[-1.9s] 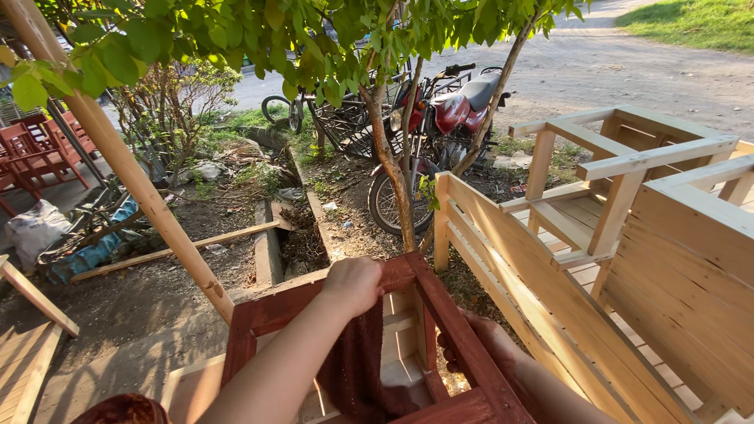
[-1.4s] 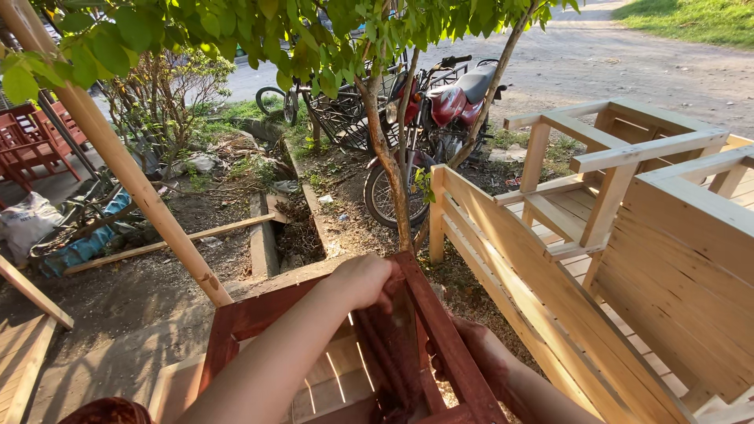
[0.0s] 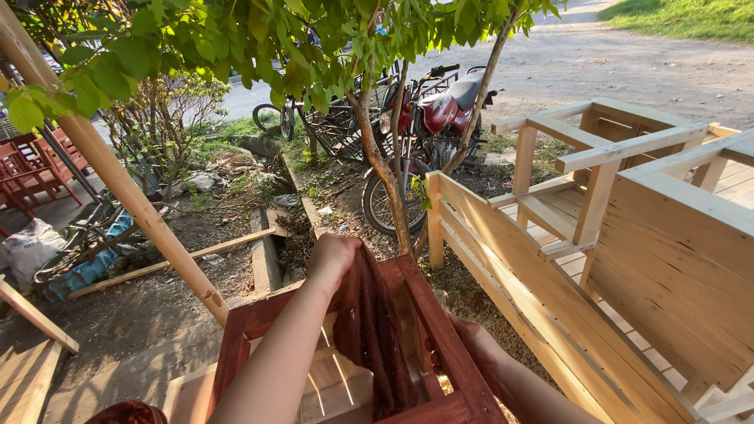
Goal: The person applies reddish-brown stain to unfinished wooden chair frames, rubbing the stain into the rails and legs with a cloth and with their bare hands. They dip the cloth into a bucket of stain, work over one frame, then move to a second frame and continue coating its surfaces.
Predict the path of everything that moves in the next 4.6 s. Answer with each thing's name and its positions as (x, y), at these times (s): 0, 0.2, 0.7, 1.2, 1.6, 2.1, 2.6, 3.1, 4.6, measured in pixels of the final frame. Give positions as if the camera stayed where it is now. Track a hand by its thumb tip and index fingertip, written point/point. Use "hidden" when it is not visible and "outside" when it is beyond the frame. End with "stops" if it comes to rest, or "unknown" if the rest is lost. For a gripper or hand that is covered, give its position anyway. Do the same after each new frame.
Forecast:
stain-soaked cloth: (371, 318) (378, 324) (390, 352) (331, 364) (401, 339) (362, 352) (384, 332) (277, 379) (355, 297)
partly stained wooden chair frame: (348, 365) (350, 361) (347, 359) (358, 362) (345, 355) (341, 359) (346, 360) (353, 362) outside
left hand: (356, 242)/(352, 253) (353, 227)/(352, 245) (395, 281)/(388, 284) (329, 307)/(321, 313) (412, 279)/(407, 281) (379, 280)/(371, 293) (354, 286)/(347, 292) (266, 325)/(259, 332) (307, 224)/(319, 221)
right hand: (448, 315)/(429, 327) (450, 316)/(430, 325) (447, 316)/(427, 321) (443, 309)/(427, 323) (444, 312)/(427, 320) (442, 315)/(424, 325) (442, 314)/(422, 322) (440, 310)/(422, 317) (366, 320)/(372, 269)

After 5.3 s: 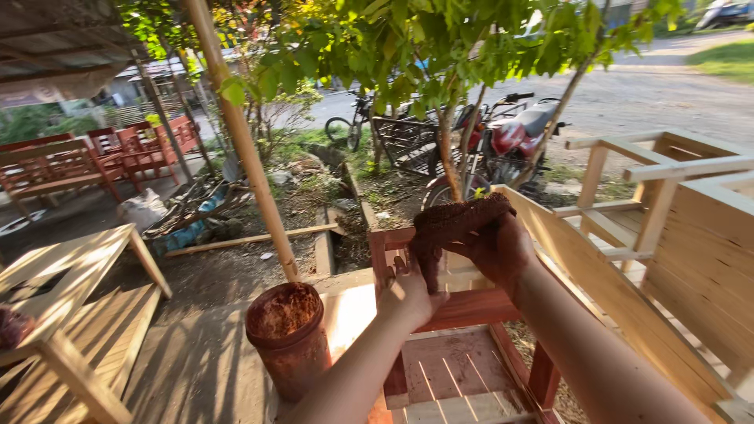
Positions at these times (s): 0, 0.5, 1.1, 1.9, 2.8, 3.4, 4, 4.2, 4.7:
stain-soaked cloth: (454, 226) (504, 295) (507, 396) (436, 405) (431, 409) (424, 356) (486, 370) (507, 367) (544, 374)
partly stained wooden chair frame: (465, 324) (465, 324) (465, 324) (465, 324) (496, 332) (444, 321) (466, 342) (469, 332) (471, 330)
left hand: (443, 296)/(419, 274) (453, 275)/(466, 235) (487, 389)/(473, 336) (383, 360)/(392, 360) (407, 331)/(433, 351) (418, 273)/(413, 309) (470, 292)/(453, 308) (475, 290)/(468, 307) (509, 297)/(499, 290)
right hand: (492, 206)/(462, 205) (548, 275)/(537, 264) (536, 350)/(499, 352) (449, 379)/(442, 364) (421, 365)/(426, 356) (437, 300)/(435, 303) (502, 316)/(488, 317) (514, 307)/(503, 317) (541, 309)/(529, 309)

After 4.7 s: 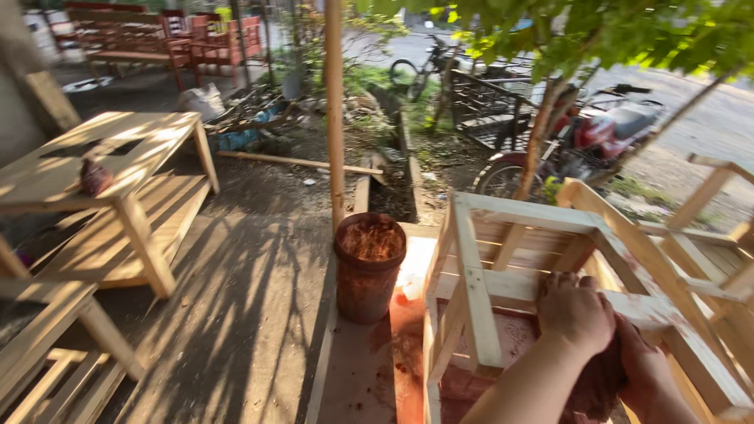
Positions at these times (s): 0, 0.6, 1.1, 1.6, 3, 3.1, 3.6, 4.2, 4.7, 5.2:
stain-soaked cloth: (598, 375) (649, 315) (538, 253) (405, 225) (392, 342) (388, 343) (380, 327) (389, 357) (393, 353) (391, 350)
partly stained wooden chair frame: (548, 312) (527, 309) stops
stain bucket: (368, 266) (368, 266) (368, 266) (370, 272) (390, 316) (390, 314) (381, 291) (397, 322) (390, 310) (390, 313)
left hand: (602, 294)/(588, 284) (646, 268)/(622, 271) (521, 189)/(509, 198) (356, 234)/(349, 223) (357, 301)/(367, 272) (357, 298)/(366, 272) (352, 276)/(359, 253) (365, 293)/(380, 273) (365, 287)/(378, 265) (358, 293)/(375, 271)
right hand: (618, 315)/(601, 311) (692, 277)/(659, 271) (541, 212)/(531, 201) (395, 200)/(411, 186) (385, 347)/(372, 331) (383, 345)/(371, 329) (384, 314)/(371, 297) (381, 331)/(372, 316) (373, 324)/(371, 308) (376, 291)/(376, 286)

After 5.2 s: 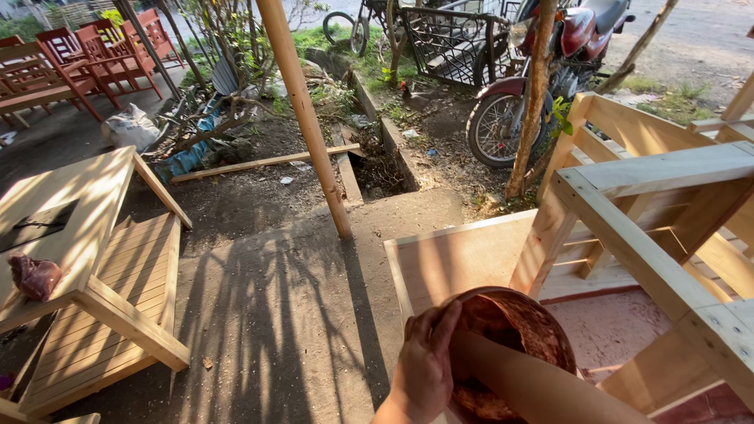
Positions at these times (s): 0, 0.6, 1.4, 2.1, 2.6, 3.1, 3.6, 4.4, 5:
stain-soaked cloth: (483, 369) (482, 370) hidden hidden (495, 378) (476, 341) (455, 286) (467, 254) (461, 263)
stain bucket: (507, 357) (510, 357) (524, 347) (540, 345) (523, 348) (495, 320) (464, 306) stops
left hand: (445, 335)/(458, 301) (451, 326)/(463, 289) (463, 332)/(477, 300) (500, 333)/(523, 304) (470, 324)/(493, 291) (443, 295)/(454, 264) (416, 278)/(420, 249) (451, 253)/(449, 237) (444, 237)/(454, 236)
right hand: (443, 308)/(434, 297) (446, 295)/(436, 288) (463, 315)/(448, 305) (479, 300)/(469, 292) (460, 320)/(460, 305) (489, 331)/(455, 306) (472, 294)/(465, 287) (478, 241)/(471, 229) (454, 254)/(457, 233)

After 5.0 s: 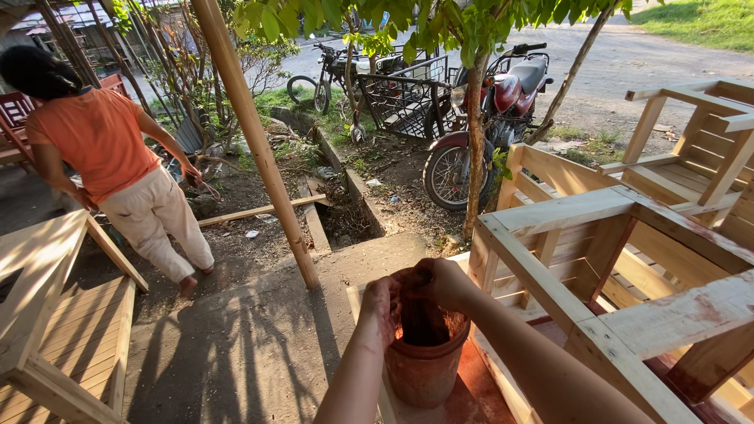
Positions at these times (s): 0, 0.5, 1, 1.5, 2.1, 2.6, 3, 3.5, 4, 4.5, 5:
stain-soaked cloth: (418, 304) (411, 282) (412, 297) (410, 300) (415, 296) (420, 306) (419, 317) (409, 296) (424, 290) (430, 287) (428, 295)
left hand: (400, 280)/(410, 279) (398, 268)/(416, 263) (385, 270)/(397, 279) (403, 271)/(425, 278) (399, 275)/(396, 282) (412, 287)/(400, 285) (420, 296)/(413, 298) (387, 270)/(388, 290) (413, 282)/(413, 278) (433, 296)/(433, 287) (433, 301)/(431, 296)
right hand: (410, 296)/(413, 276) (422, 254)/(413, 248) (420, 262)/(404, 274) (403, 282)/(415, 263) (413, 280)/(408, 286) (413, 288)/(398, 292) (411, 287)/(395, 295) (415, 279)/(410, 279) (424, 274)/(407, 276) (419, 277)/(410, 275) (416, 280)/(407, 275)

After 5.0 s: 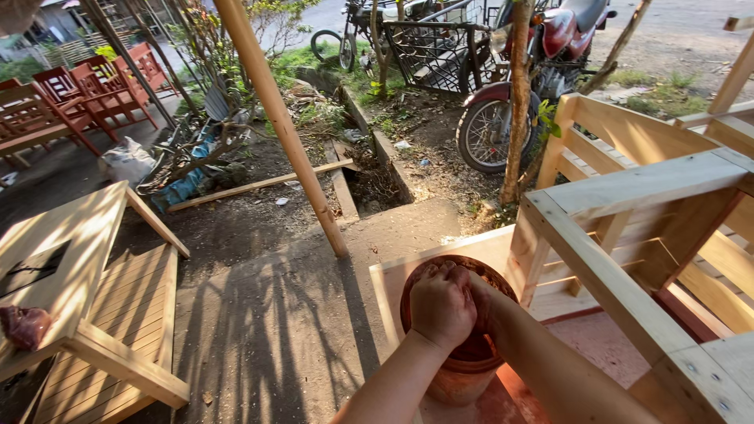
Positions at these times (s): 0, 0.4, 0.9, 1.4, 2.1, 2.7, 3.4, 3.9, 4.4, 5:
stain-soaked cloth: (459, 278) (466, 284) (460, 284) (455, 285) (442, 269) (465, 239) (691, 181) (666, 139) (606, 173) (699, 215)
left hand: (464, 286)/(463, 280) (468, 291)/(468, 279) (465, 293)/(465, 287) (460, 293)/(460, 291) (422, 244)/(425, 244) (444, 226)/(450, 218) (641, 161)/(645, 160) (600, 200)/(570, 185) (608, 210)/(569, 185) (603, 209)/(564, 180)
right hand: (445, 260)/(435, 255) (457, 263)/(445, 270) (467, 264)/(456, 252) (483, 265)/(477, 255) (427, 255)/(421, 259) (467, 209)/(478, 203) (723, 147)/(687, 142) (670, 122)/(680, 82) (595, 179)/(579, 177) (695, 221)/(666, 215)

